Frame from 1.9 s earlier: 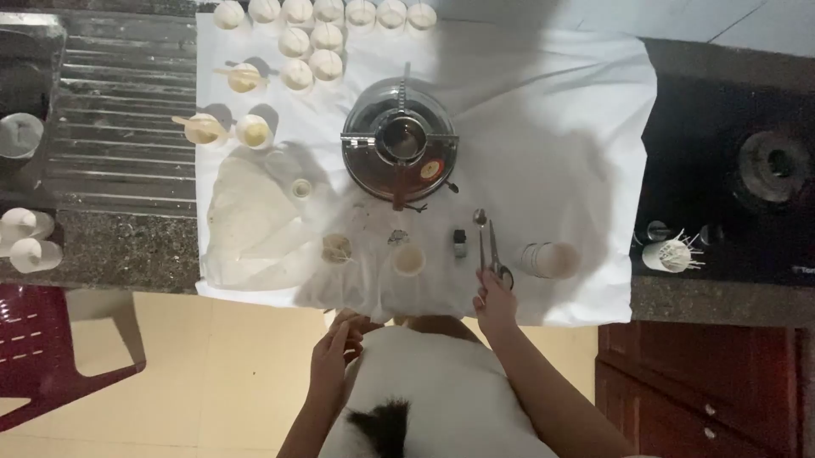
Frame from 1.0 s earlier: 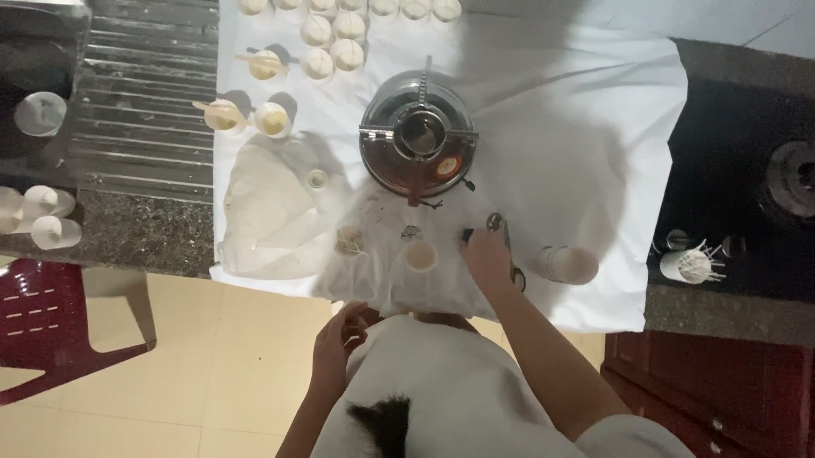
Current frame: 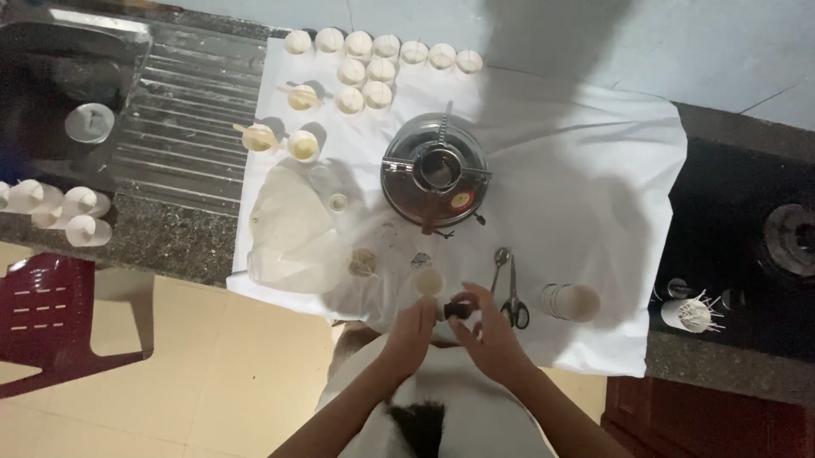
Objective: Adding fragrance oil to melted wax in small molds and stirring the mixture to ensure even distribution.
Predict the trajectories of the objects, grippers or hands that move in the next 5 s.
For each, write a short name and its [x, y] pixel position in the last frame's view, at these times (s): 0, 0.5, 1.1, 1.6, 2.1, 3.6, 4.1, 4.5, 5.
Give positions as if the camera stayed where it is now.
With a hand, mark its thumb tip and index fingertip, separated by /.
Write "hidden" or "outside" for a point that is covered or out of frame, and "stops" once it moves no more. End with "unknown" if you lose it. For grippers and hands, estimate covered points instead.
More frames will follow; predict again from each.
small dark fragrance oil bottle: [444, 312] [415, 333] [405, 298] [441, 285] [477, 177] [448, 164] [452, 156] [456, 160] [460, 157]
black bottle cap: [461, 309] [464, 292] [467, 278] stops
left hand: [435, 318]/[439, 315] [425, 319]/[415, 337] [393, 289]/[404, 307] [438, 295]/[443, 297] [363, 316]/[370, 311] [328, 366]/[325, 367] [329, 365]/[329, 368] stops
right hand: [452, 321]/[460, 287] [440, 337]/[426, 325] [454, 284]/[474, 278] [438, 293]/[438, 276] [476, 173]/[482, 186] [450, 159]/[456, 158] [448, 155]/[464, 130] [447, 155]/[473, 129] [453, 149]/[469, 139]

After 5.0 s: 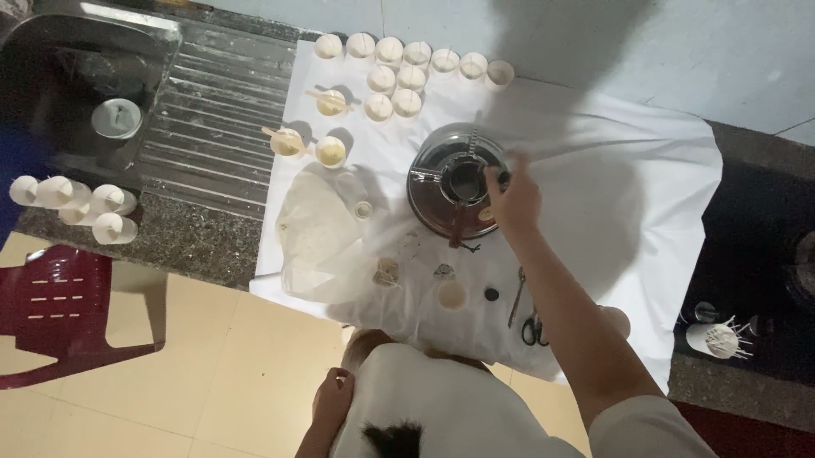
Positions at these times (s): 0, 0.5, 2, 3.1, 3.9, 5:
small dark fragrance oil bottle: [495, 176] [487, 177] [466, 313] [472, 319] [476, 329] [501, 295]
black bottle cap: [492, 294] [492, 294] [492, 294] [486, 320] [488, 331] [505, 285]
left hand: [350, 377]/[350, 381] [348, 378]/[349, 380] [477, 321]/[469, 308] [476, 327]/[472, 313] [483, 337]/[473, 324] [414, 331]/[413, 314]
right hand: [489, 167]/[505, 157] [477, 173]/[488, 179] [496, 306]/[500, 289] [493, 301]/[490, 327] [491, 309]/[497, 349] [492, 287]/[508, 304]

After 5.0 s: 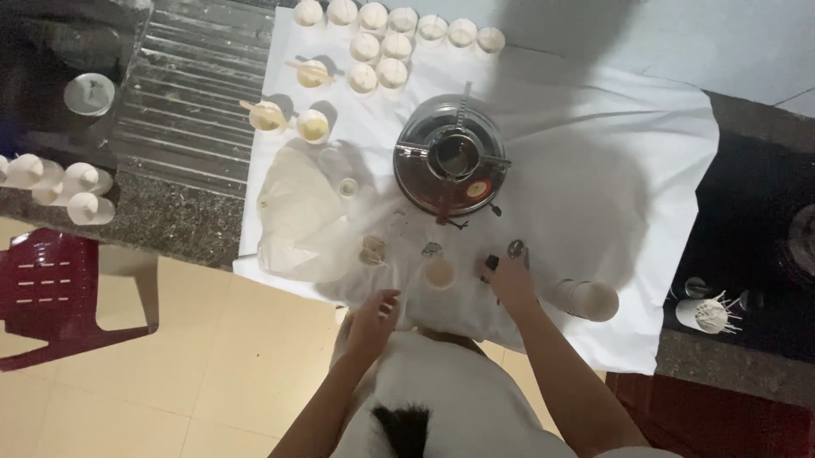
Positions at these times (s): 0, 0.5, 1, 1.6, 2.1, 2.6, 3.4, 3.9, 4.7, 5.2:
white candle wick with metal tab: hidden hidden hidden hidden [386, 245] [398, 255] [533, 334] [541, 345] [505, 299] [493, 302]
left hand: [399, 309]/[397, 293] [376, 281]/[359, 264] [373, 267]/[356, 247] [371, 267]/[358, 245] [369, 268]/[360, 244] [370, 266]/[374, 256] [492, 336]/[490, 333] [495, 340]/[500, 335] [413, 312]/[424, 305] [279, 345]/[288, 343]
right hand: [479, 265]/[495, 281] [426, 283]/[435, 285] [372, 248]/[380, 252] [352, 243]/[368, 248] [381, 244]/[389, 245] [396, 254]/[409, 267] [500, 333]/[498, 324] [504, 334]/[507, 332] [497, 305]/[497, 322] [477, 310]/[480, 327]

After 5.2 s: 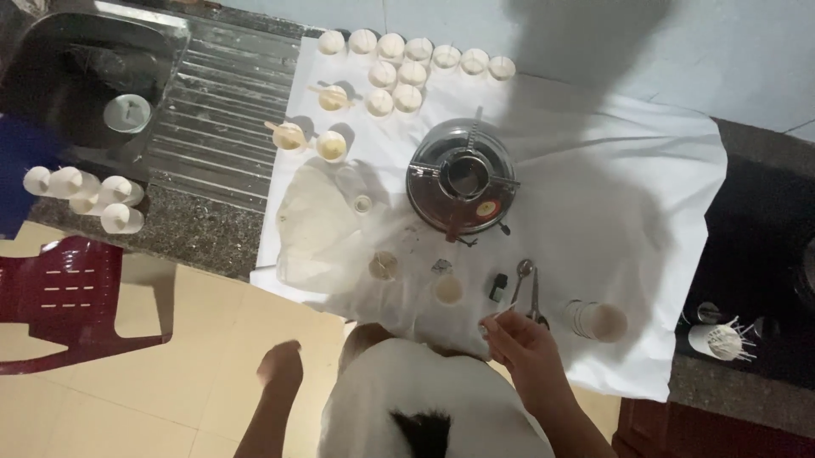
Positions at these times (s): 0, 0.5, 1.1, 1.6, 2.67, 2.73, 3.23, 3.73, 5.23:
white candle wick with metal tab: [500, 316] [506, 314] [512, 323] [509, 336] [482, 290] [500, 280] [536, 318] hidden [590, 412]
roll of glue dots with white backing strip: [362, 204] [362, 204] [362, 204] [352, 192] [391, 352] [391, 357] [393, 389] [426, 435] [454, 401]
left hand: [290, 355]/[299, 354] [381, 272]/[382, 281] [293, 178]/[268, 146] [372, 213]/[365, 195] [417, 351]/[431, 324] [414, 359]/[432, 332] [429, 367]/[437, 381] [472, 399]/[483, 398] [490, 357]/[497, 353]
right hand: [485, 323]/[488, 340] [493, 323]/[492, 335] [493, 331]/[502, 351] [494, 341]/[494, 356] [472, 301]/[463, 311] [485, 298]/[472, 310] [561, 328]/[553, 325] outside/[595, 454] [515, 348]/[526, 351]

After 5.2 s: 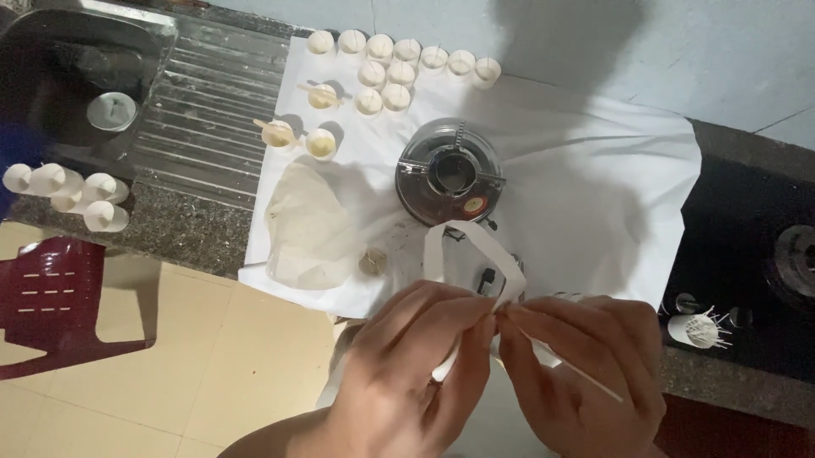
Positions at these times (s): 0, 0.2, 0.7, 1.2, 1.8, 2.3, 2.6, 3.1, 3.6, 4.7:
white candle wick with metal tab: [576, 369] [574, 370] [567, 374] [581, 375] [585, 395] [589, 413] [569, 399] [566, 354] [544, 339] [543, 356]
roll of glue dots with white backing strip: [448, 359] [449, 363] [446, 370] [446, 360] [430, 364] [440, 385] [437, 386] [438, 373] [444, 364] [447, 350]
left hand: [482, 314]/[488, 310] [483, 318]/[490, 314] [476, 322]/[492, 319] [488, 328]/[494, 311] [464, 321]/[482, 314] [490, 343]/[498, 345] [479, 339]/[492, 332] [474, 342]/[480, 341] [465, 326]/[472, 330] [478, 321]/[482, 314]
right hand: [505, 314]/[515, 315] [505, 318]/[512, 321] [494, 324]/[511, 326] [501, 319]/[514, 325] [638, 357]/[579, 324] [576, 370]/[576, 352] [513, 353]/[529, 344] [492, 336]/[509, 325] [490, 319]/[498, 311] [494, 323]/[502, 299]

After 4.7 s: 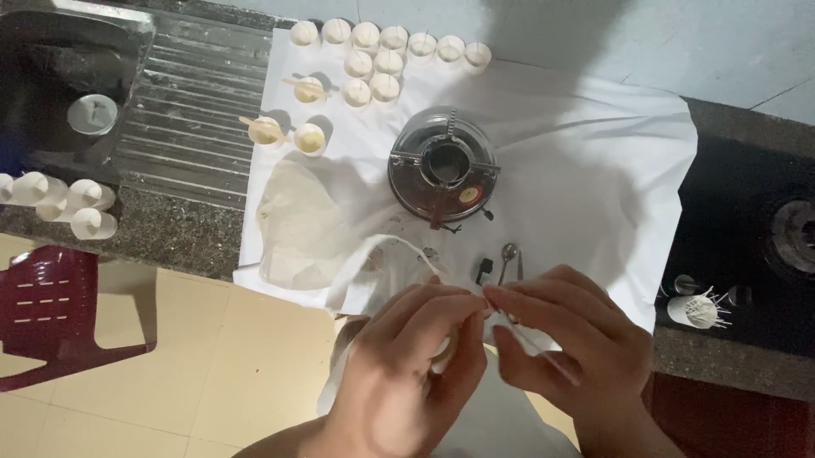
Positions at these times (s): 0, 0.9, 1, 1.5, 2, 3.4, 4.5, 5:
white candle wick with metal tab: [541, 351] [546, 326] [544, 329] [533, 314] [555, 276] [511, 299] [489, 324] [496, 333]
roll of glue dots with white backing strip: [443, 350] [429, 341] [429, 342] [438, 348] [339, 245] [352, 181] [358, 196] [358, 196]
left hand: [473, 319]/[477, 312] [455, 308]/[465, 300] [455, 308]/[462, 304] [460, 318]/[468, 306] [338, 242]/[351, 239] [358, 171]/[366, 166] [480, 317]/[474, 317] [453, 296]/[463, 279]
right hand: [490, 319]/[497, 294] [491, 296]/[481, 293] [487, 302]/[479, 292] [488, 298]/[488, 294] [531, 266]/[530, 254] [506, 307]/[503, 302] [489, 318]/[484, 333] [493, 307]/[493, 327]

